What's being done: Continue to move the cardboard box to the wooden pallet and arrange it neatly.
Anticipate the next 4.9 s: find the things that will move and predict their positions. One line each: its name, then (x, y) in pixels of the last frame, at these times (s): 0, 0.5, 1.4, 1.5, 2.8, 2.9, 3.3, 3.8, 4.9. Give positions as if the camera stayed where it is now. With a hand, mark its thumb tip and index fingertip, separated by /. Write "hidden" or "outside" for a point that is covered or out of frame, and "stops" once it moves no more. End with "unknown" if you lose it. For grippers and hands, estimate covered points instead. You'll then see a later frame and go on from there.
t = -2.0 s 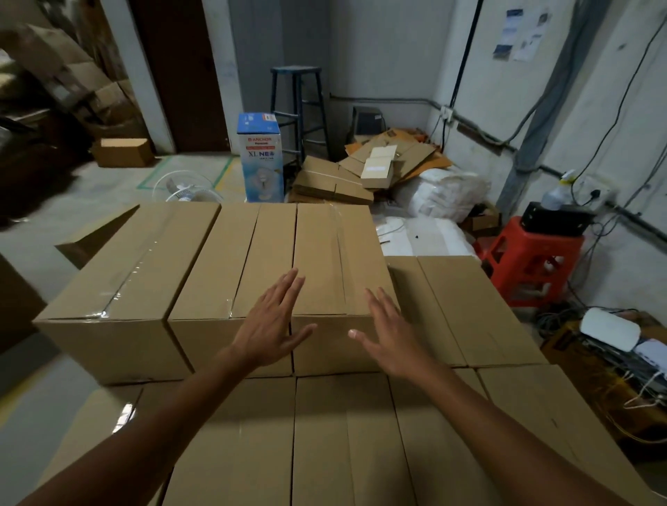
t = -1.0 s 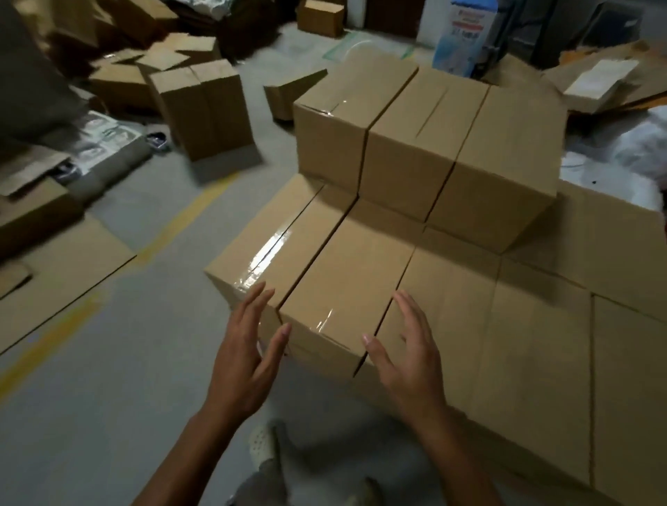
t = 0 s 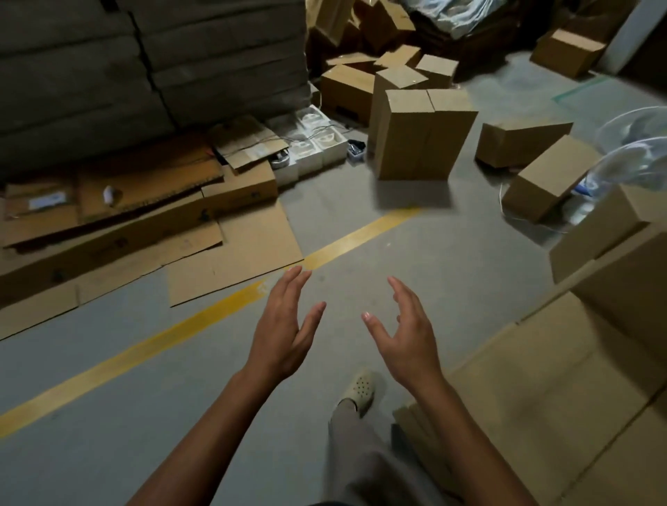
brown cardboard box with stapled edge: (402, 136) (402, 136) (402, 136) (402, 136) (405, 136) (405, 139) (404, 142) (421, 121) (419, 152)
left hand: (321, 302)/(310, 272) (366, 132)/(353, 123) (393, 24)/(388, 24) (398, 22)/(392, 24) (397, 82)/(396, 84) (398, 84)/(395, 88) (403, 85)/(396, 94) (419, 50)/(416, 63) (464, 34)/(460, 66)
right hand: (366, 312)/(390, 276) (394, 158)/(409, 141) (416, 46)/(429, 38) (419, 45)/(432, 38) (418, 105)/(423, 116) (415, 108)/(416, 118) (419, 103)/(418, 109) (445, 59)/(446, 75) (411, 51)/(407, 67)

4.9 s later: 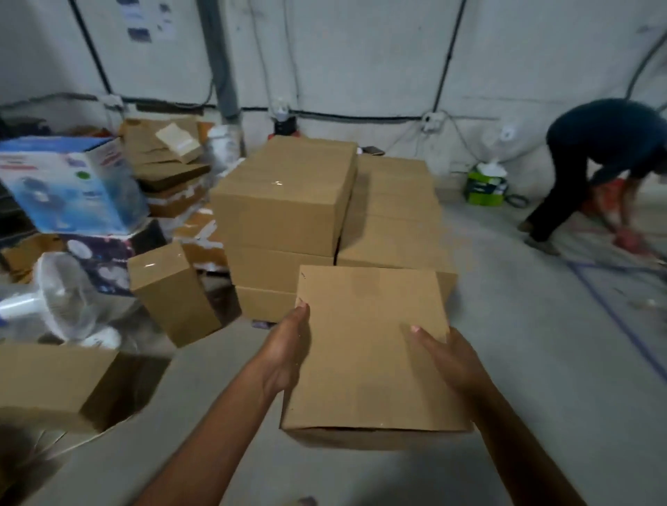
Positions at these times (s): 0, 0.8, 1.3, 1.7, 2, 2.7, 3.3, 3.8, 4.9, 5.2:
brown cardboard box with stapled edge: (373, 355) (539, 290) (599, 257) (579, 229) (563, 198) (523, 135) (474, 126) (428, 119) (385, 125) (370, 128)
left hand: (311, 302)/(317, 314) (511, 226)/(514, 233) (564, 203)/(569, 218) (532, 184)/(540, 198) (516, 163)/(535, 168) (507, 127)/(509, 130) (480, 112)/(463, 124) (437, 112)/(427, 119) (397, 117)/(389, 114) (385, 116)/(373, 121)
right hand: (412, 327)/(419, 330) (598, 275)/(611, 294) (648, 238)/(658, 252) (625, 207)/(633, 205) (602, 176)/(612, 167) (563, 124)/(549, 127) (496, 108)/(490, 114) (448, 104)/(441, 110) (396, 112)/(390, 119) (381, 117)/(376, 122)

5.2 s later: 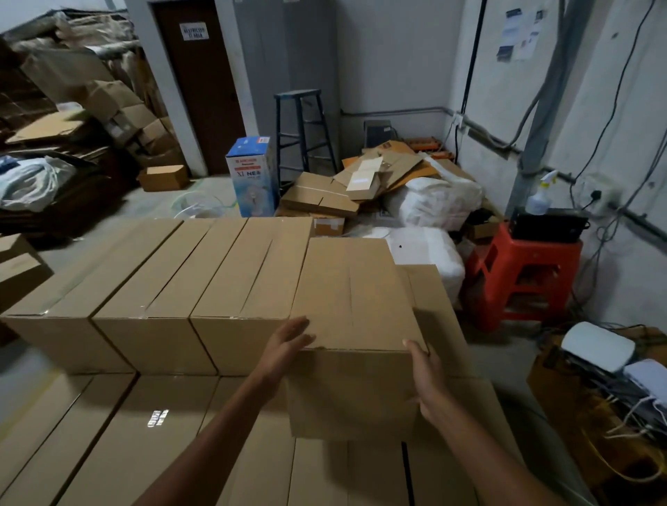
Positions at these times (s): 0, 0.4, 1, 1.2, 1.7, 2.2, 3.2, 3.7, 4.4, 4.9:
brown cardboard box with stapled edge: (351, 329) (346, 303) (344, 295) (344, 287) (345, 285) (345, 282) (346, 293) (346, 293) (346, 293) hidden
left hand: (313, 336)/(308, 317) (315, 329)/(309, 313) (284, 306)/(288, 292) (294, 319)/(291, 295) (297, 325)/(293, 300) (299, 322)/(293, 300) (291, 280)/(284, 253) (238, 504)/(203, 406) unknown
right hand: (401, 339)/(405, 338) (384, 327)/(397, 321) (338, 346)/(338, 304) (336, 332)/(337, 293) (334, 329)/(337, 290) (336, 329)/(343, 289) (324, 291)/(352, 256) (341, 495)/(399, 384) outside unknown

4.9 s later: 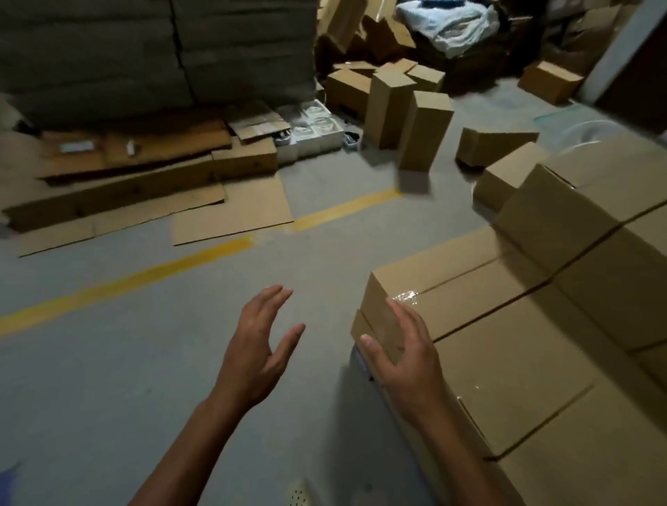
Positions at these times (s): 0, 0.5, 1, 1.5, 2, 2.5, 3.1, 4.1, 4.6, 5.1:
brown cardboard box with clear tape: (388, 108) (388, 108) (388, 108) (388, 108) (388, 108) (388, 108) (388, 108) (385, 110) (382, 111) (390, 81)
left hand: (300, 324)/(291, 289) (274, 213)/(265, 203) (300, 119)/(295, 116) (304, 55)/(305, 54) (341, 30)/(340, 32) (366, 16)/(364, 20) (381, 22)/(381, 23) (394, 69)/(389, 72) (394, 65)/(389, 74) (391, 31)/(390, 40)
right hand: (366, 334)/(386, 297) (315, 213)/(330, 195) (330, 129)/(344, 124) (331, 77)/(346, 73) (361, 53)/(372, 49) (383, 28)/(392, 24) (398, 34)/(405, 37) (401, 73)/(402, 82) (406, 75)/(403, 92) (411, 37)/(408, 50)

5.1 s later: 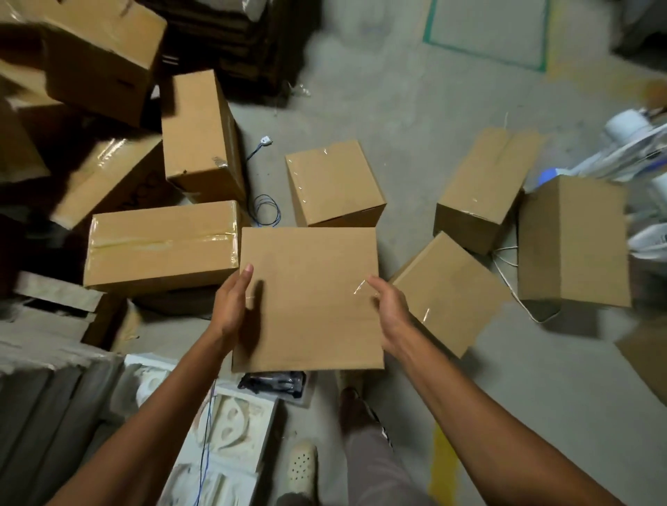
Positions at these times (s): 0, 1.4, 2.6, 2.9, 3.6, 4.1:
brown cardboard box with clear tape: (310, 298) outside outside hidden hidden hidden

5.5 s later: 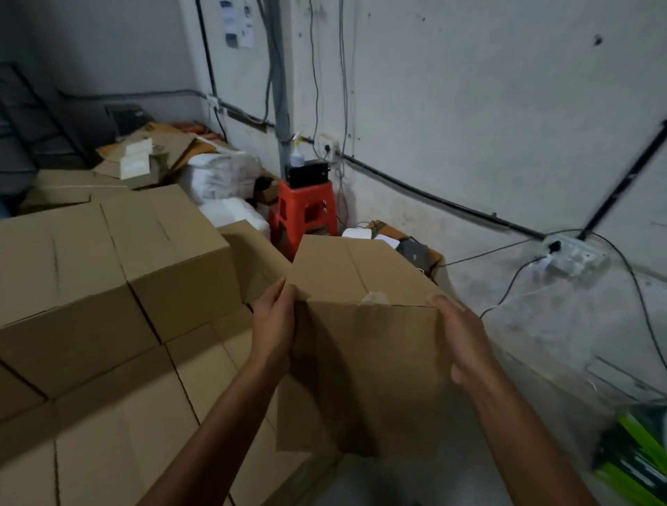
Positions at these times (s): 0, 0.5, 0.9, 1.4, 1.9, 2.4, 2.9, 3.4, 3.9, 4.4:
brown cardboard box with clear tape: (362, 344) (395, 263) (340, 239) (295, 202) (261, 203) (257, 207) (252, 205) (252, 205) (252, 207) (264, 197)
left hand: (295, 285)/(314, 281) (339, 243)/(347, 228) (291, 230)/(289, 219) (268, 209)/(256, 202) (260, 225)/(233, 230) (257, 244)/(229, 229) (253, 240)/(225, 232) (256, 242)/(226, 235) (256, 239)/(227, 235) (258, 221)/(233, 206)
right hand: (430, 295)/(428, 298) (426, 224)/(422, 230) (364, 211)/(361, 218) (322, 197)/(321, 192) (294, 222)/(293, 216) (286, 240)/(276, 213) (281, 237)/(270, 212) (283, 238)/(272, 212) (283, 239)/(272, 213) (280, 218)/(273, 192)

